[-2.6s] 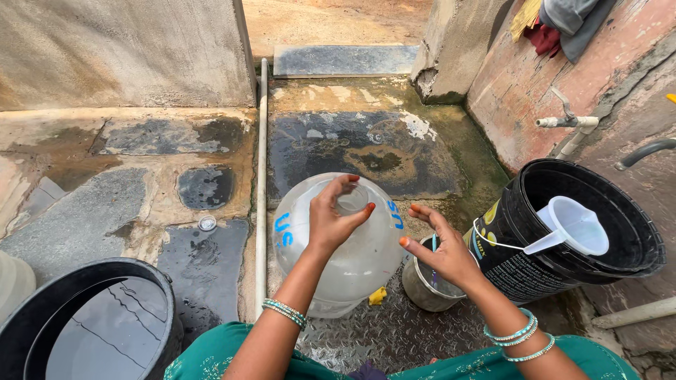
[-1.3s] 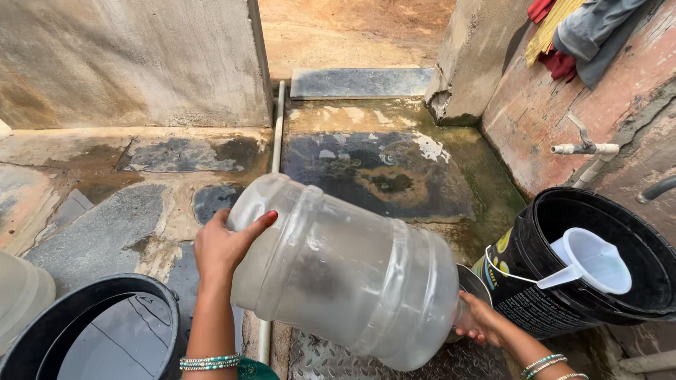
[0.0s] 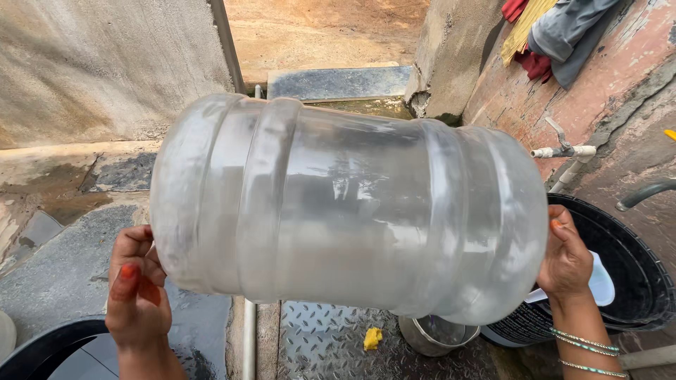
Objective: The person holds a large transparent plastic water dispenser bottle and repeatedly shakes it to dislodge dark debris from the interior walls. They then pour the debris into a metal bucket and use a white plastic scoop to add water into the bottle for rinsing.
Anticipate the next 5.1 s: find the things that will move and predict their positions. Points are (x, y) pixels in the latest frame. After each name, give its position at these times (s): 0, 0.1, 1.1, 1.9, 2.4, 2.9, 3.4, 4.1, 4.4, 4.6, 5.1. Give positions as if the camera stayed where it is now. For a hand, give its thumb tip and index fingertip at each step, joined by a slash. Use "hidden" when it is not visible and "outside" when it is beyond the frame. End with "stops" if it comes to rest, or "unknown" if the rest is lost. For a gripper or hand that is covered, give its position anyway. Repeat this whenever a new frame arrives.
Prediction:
large transparent plastic water bottle: (354, 211) (363, 209) (380, 236) (366, 230) (345, 324) (370, 232) (347, 320) (334, 274) (326, 315) (323, 312) (332, 263)
left hand: (163, 265)/(167, 227) (173, 276)/(167, 229) (190, 347)/(155, 268) (163, 302)/(164, 248) (259, 282)/(229, 297) (191, 338)/(160, 263) (259, 278)/(224, 291) (230, 279)/(203, 275) (248, 280)/(208, 292) (245, 279)/(206, 289) (209, 280)/(208, 267)
right hand: (552, 222)/(533, 213) (564, 222)/(542, 210) (589, 230)/(549, 216) (576, 235)/(555, 225) (481, 269)/(474, 303) (576, 233)/(549, 220) (479, 267)/(470, 288) (504, 259)/(491, 264) (456, 287)/(448, 297) (462, 278)/(449, 297) (498, 236)/(485, 244)

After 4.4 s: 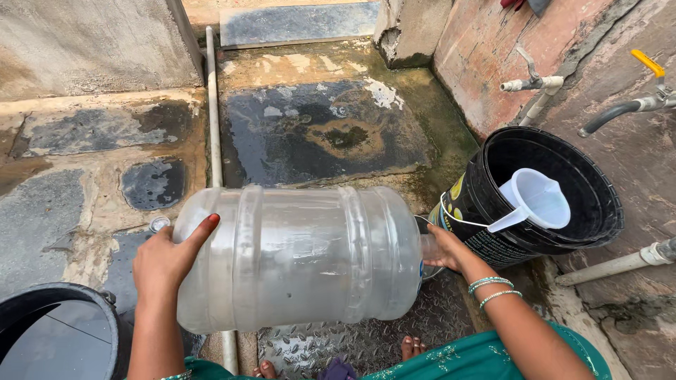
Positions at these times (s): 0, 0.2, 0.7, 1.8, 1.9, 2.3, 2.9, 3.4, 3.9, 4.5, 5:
large transparent plastic water bottle: (301, 256) (298, 254) (304, 202) (326, 141) (321, 166) (325, 261) (343, 171) (316, 204) (323, 200) (336, 162) (315, 241)
left hand: (214, 222)/(172, 237) (211, 222)/(170, 235) (167, 221)/(168, 210) (74, 265)/(64, 187) (148, 270)/(87, 197) (233, 226)/(199, 243) (184, 256)/(145, 194) (172, 230)/(163, 207) (198, 227)/(163, 197) (126, 274)/(86, 199) (196, 222)/(175, 225)
right hand: (429, 226)/(420, 237) (434, 218)/(421, 236) (473, 174)/(459, 182) (569, 151)/(545, 138) (540, 162)/(519, 144) (450, 211)/(438, 234) (524, 172)/(503, 170) (478, 182)/(465, 188) (489, 181)/(470, 188) (542, 167)/(521, 168) (466, 188)/(453, 205)

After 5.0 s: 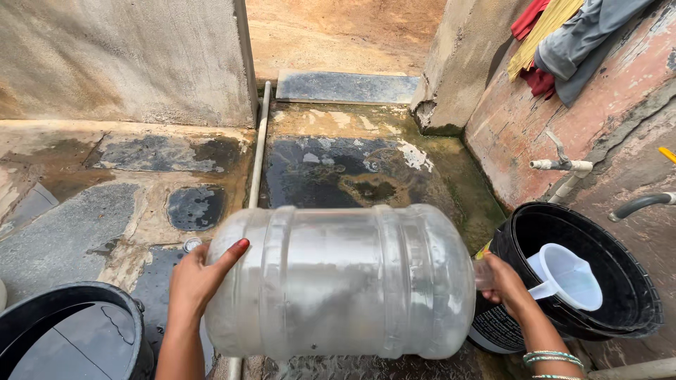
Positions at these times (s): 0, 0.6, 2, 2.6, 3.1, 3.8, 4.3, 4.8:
large transparent plastic water bottle: (340, 282) (353, 233) (356, 207) (335, 298) (364, 224) (372, 203) (350, 300) (326, 272)
left hand: (239, 247)/(218, 247) (252, 257)/(215, 230) (154, 254)/(175, 212) (251, 252)/(222, 256) (232, 256)/(218, 220) (166, 233)/(175, 194) (270, 244)/(246, 256) (246, 235)/(216, 242)
right hand: (492, 250)/(478, 266) (507, 241)/(487, 249) (559, 241)/(541, 235) (478, 267)/(462, 298) (531, 238)/(506, 235) (560, 236)/(541, 222) (481, 265)/(472, 293) (467, 249)/(455, 268)

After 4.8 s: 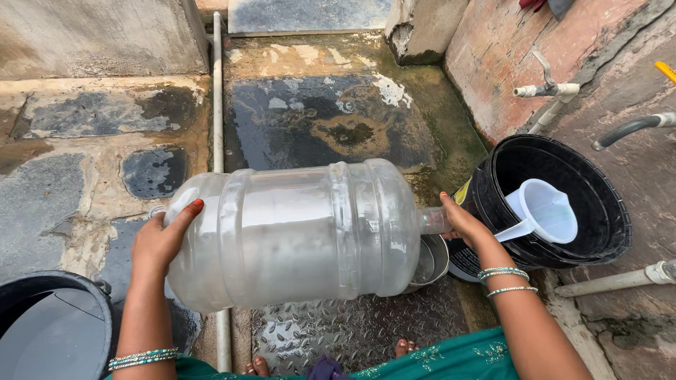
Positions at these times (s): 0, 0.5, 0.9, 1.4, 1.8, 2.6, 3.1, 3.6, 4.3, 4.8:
large transparent plastic water bottle: (298, 234) (292, 239) (303, 273) (315, 257) (318, 153) (313, 204) (319, 205) (309, 148) (314, 255) (342, 185)
left hand: (198, 206)/(168, 216) (180, 212)/(167, 232) (207, 237)/(203, 257) (226, 218)/(202, 230) (61, 317)/(24, 197) (106, 234)/(147, 193) (198, 218)/(166, 201) (24, 277)/(58, 210) (211, 221)/(185, 235) (179, 257)/(135, 203)
right hand: (444, 194)/(432, 213) (463, 181)/(438, 211) (456, 198)/(428, 209) (438, 216)/(430, 238) (534, 171)/(503, 168) (479, 188)/(465, 195) (476, 191)/(461, 202) (550, 162)/(528, 151) (461, 195)/(454, 223) (563, 167)/(532, 159)

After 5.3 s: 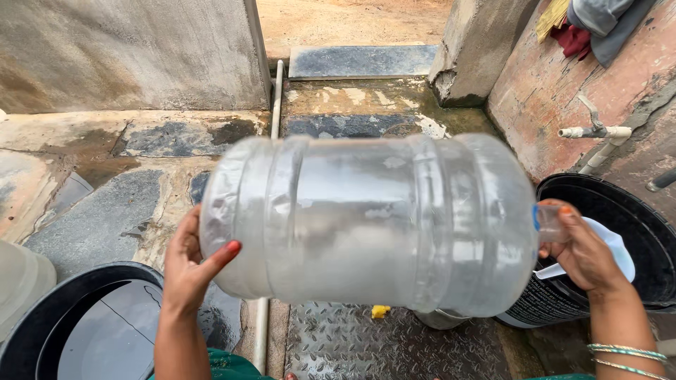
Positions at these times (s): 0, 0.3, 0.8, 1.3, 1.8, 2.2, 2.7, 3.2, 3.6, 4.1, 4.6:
large transparent plastic water bottle: (368, 223) (354, 187) (363, 268) (395, 199) (366, 248) (386, 214) (351, 218) (372, 207) (353, 229) (361, 210) (374, 188)
left hand: (233, 243)/(213, 211) (204, 286)/(151, 208) (266, 240)/(234, 247) (243, 290)/(202, 221) (258, 245)/(235, 236) (276, 259)/(242, 210) (225, 249)/(199, 210) (266, 247)/(234, 208) (246, 231)/(222, 214) (251, 240)/(216, 209) (192, 222)/(199, 190)
right hand: (557, 213)/(537, 215) (597, 217)/(561, 200) (500, 226)/(490, 244) (574, 211)/(539, 211) (526, 216)/(508, 227) (549, 217)/(535, 216) (525, 215)/(504, 222) (521, 217)/(498, 226) (510, 212)/(492, 233) (526, 216)/(505, 222) (575, 211)/(557, 201)

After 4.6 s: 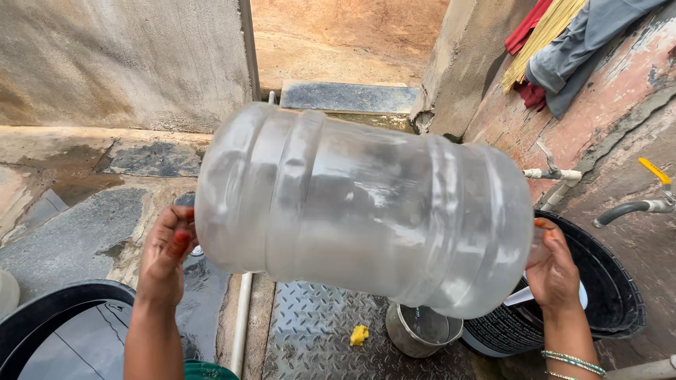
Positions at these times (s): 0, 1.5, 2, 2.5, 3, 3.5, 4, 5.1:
large transparent plastic water bottle: (364, 209) (340, 265) (356, 174) (351, 269) (350, 187) (335, 291) (381, 212) (363, 212)
left hand: (200, 232)/(205, 205) (256, 230)/(234, 227) (218, 221)/(200, 179) (269, 230)/(235, 226) (213, 232)/(189, 192) (267, 241)/(233, 250) (256, 265)/(216, 202) (260, 236)/(229, 200)
right hand: (547, 237)/(531, 228) (474, 253)/(458, 283) (538, 229)/(518, 213) (484, 253)/(472, 277) (535, 228)/(516, 216) (458, 259)/(449, 284) (549, 226)/(513, 218) (506, 239)/(482, 242)

